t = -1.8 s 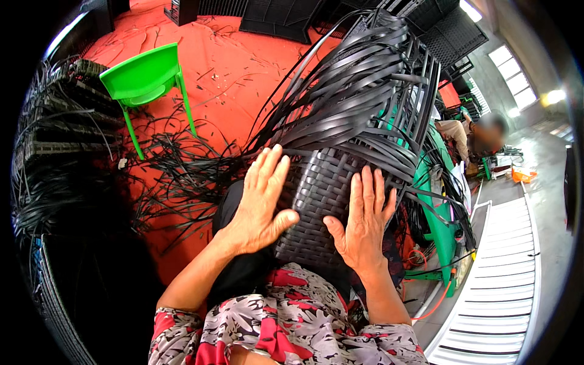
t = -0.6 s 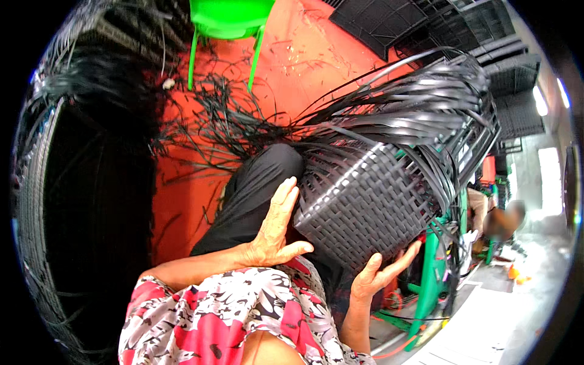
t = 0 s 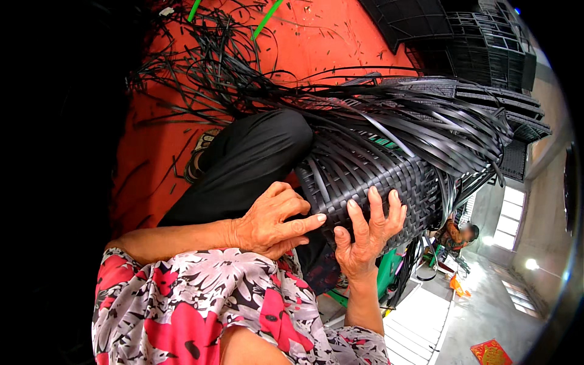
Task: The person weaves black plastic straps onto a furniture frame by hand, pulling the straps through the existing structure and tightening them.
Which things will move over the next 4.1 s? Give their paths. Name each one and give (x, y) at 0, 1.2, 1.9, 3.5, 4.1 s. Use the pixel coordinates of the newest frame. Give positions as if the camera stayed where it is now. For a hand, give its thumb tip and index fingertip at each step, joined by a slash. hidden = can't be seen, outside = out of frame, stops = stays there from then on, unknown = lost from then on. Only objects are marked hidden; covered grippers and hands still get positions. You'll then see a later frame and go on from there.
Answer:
partly woven black furniture frame: (401, 160) (399, 161) (424, 154) (454, 181) (455, 204)
long black plastic strap: (385, 133) (385, 133) (385, 133) (431, 224) (404, 220)
left hand: (304, 243)/(324, 218) (305, 245)/(328, 213) (349, 214)/(368, 172) (377, 182)/(407, 151) (389, 233)/(407, 235)
right hand: (335, 228)/(348, 202) (345, 211)/(343, 207) (418, 181)/(421, 165) (438, 236)/(435, 229) (413, 231)/(402, 231)

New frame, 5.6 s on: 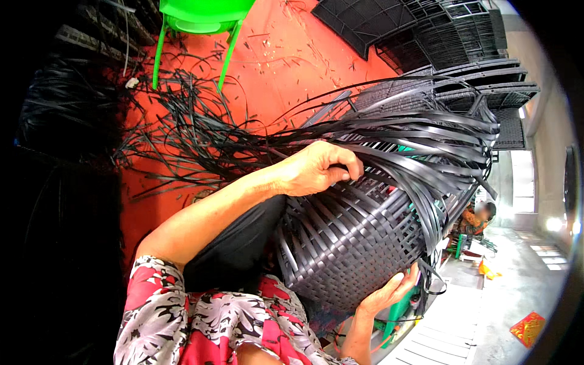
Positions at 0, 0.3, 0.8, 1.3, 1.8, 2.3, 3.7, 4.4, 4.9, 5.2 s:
partly woven black furniture frame: (388, 187) (387, 193) (399, 206) (411, 200) (419, 201) (423, 211) (423, 211) (423, 211) (421, 208) (407, 194)
long black plastic strap: (358, 178) (361, 196) (238, 160) hidden hidden hidden hidden hidden hidden hidden
long black plastic strap: hidden hidden hidden (412, 240) (416, 231) (422, 277) (360, 302) (352, 285) (416, 259) (410, 246)
left hand: (347, 179)/(358, 178) (349, 192)/(347, 186) (140, 132)/(137, 132) (380, 247)/(399, 248) (405, 236)/(423, 231) (400, 294)/(435, 285) (349, 303)/(361, 297) (327, 326)/(336, 320) (380, 264)/(402, 257) (389, 235)/(406, 227)
right hand: (402, 275)/(414, 261) (401, 275)/(413, 262) (388, 274)/(406, 266) (407, 243)/(418, 244) (412, 236)/(419, 233) (383, 303)/(423, 289) (360, 309)/(365, 294) (379, 310)/(381, 292) (412, 273)/(415, 269) (405, 256)/(404, 257)

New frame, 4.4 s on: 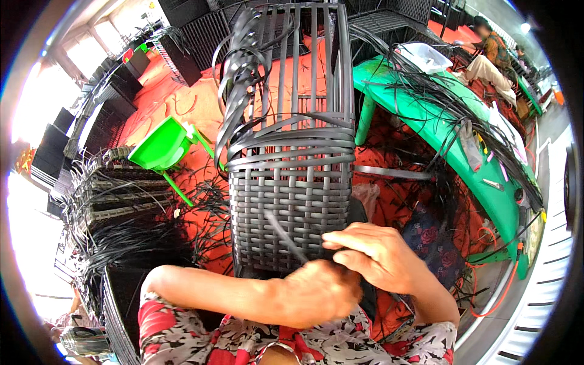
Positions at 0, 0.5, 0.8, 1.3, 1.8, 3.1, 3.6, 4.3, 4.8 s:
long black plastic strap: (294, 245) (357, 173) (352, 164) (310, 164) (299, 152) (275, 157) (251, 158) (260, 164) (253, 165)
left hand: (327, 301)/(334, 291) (316, 209)/(326, 186) (314, 176)/(322, 155) (305, 172)/(304, 168) (282, 167)/(294, 144) (258, 167)/(266, 154) (241, 154)/(241, 154) (250, 168)/(249, 157) (253, 169)/(254, 157)
right hand: (338, 259)/(335, 237) (372, 190)/(372, 183) (354, 179)/(361, 180) (322, 181)/(316, 164) (312, 170)/(314, 166) (287, 167)/(288, 167) (262, 157)/(258, 152) (267, 162)/(268, 162) (259, 165)/(260, 165)

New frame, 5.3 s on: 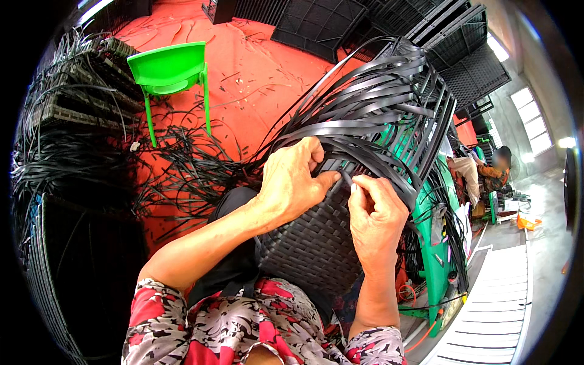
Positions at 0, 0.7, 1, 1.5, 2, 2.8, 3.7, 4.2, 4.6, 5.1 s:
partly woven black furniture frame: (354, 155) (357, 155) (356, 153) (359, 156) (350, 161) (350, 161) (331, 157) (331, 155) (347, 159) (357, 159)
long black plastic strap: (347, 179) (343, 179) (345, 175) (331, 165) (321, 154) (332, 160) (323, 167) (319, 177) (273, 177) (313, 176)
left hand: (328, 174)/(313, 163) (317, 173)/(316, 163) (327, 171)/(315, 163) (321, 167)/(315, 164) (305, 144)/(307, 150) (306, 164)/(317, 148) (316, 175)/(325, 168) (316, 173)/(317, 179) (125, 149)/(122, 150) (290, 175)/(298, 172)
right hand: (356, 185)/(357, 179) (348, 188)/(351, 177) (352, 185)/(355, 175) (337, 176)/(338, 166) (327, 168)/(331, 152) (347, 174)/(341, 166) (330, 166)/(330, 166) (327, 166)/(327, 163) (373, 191)/(357, 168) (399, 183)/(373, 161)

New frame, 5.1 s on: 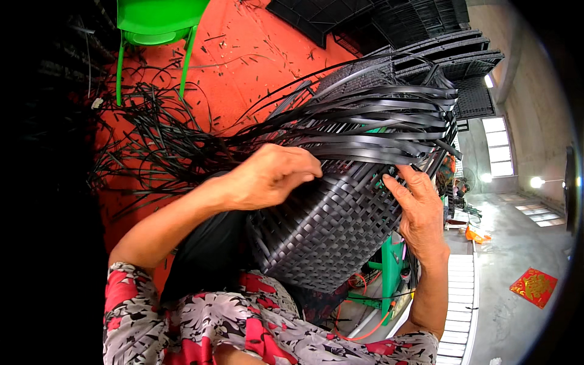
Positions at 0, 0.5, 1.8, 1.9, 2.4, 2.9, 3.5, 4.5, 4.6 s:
partly woven black furniture frame: (370, 169) (382, 191) (380, 175) (380, 171) stops
long black plastic strap: (330, 180) (304, 171) hidden hidden hidden hidden hidden hidden hidden
long black plastic strap: hidden hidden (388, 211) (388, 211) (373, 281) (379, 308) (341, 269) (353, 283) (358, 284)
left hand: (305, 174)/(314, 173) (305, 169)/(308, 174) (363, 225)/(387, 221) (373, 214)/(393, 211) (344, 273)/(367, 260) (329, 284)/(331, 279) (325, 256)/(313, 257) (348, 286)/(351, 280) (354, 287)/(357, 278)
right hand: (404, 200)/(391, 178) (412, 193)/(400, 179) (382, 217)/(392, 216) (383, 219)/(393, 218) (382, 297)/(397, 278) (427, 292)/(436, 277) (369, 297)/(362, 297) (354, 293)/(355, 283) (360, 294)/(358, 286)

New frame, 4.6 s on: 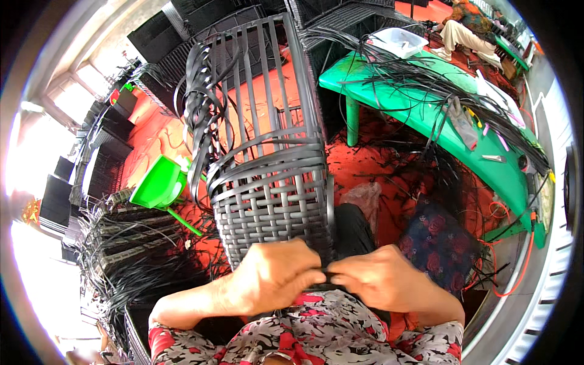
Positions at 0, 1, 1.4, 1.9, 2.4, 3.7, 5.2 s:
partly woven black furniture frame: (263, 151) (266, 152) (262, 153) (266, 155) (258, 157) (252, 158) (227, 171)
long black plastic strap: (326, 273) (324, 177) (298, 185) (306, 180) (273, 179) (246, 182) (237, 186)
left hand: (317, 279)/(312, 268) (311, 209)/(305, 175) (289, 202)/(284, 199) (277, 198)/(279, 174) (267, 181)/(262, 180) (223, 189)/(226, 178) (240, 190)/(242, 184)
right hand: (340, 283)/(333, 274) (329, 181)/(335, 181) (314, 196)/(308, 179) (317, 188)/(318, 186) (292, 189)/(278, 174) (257, 185)/(259, 185) (244, 193)/(225, 185)

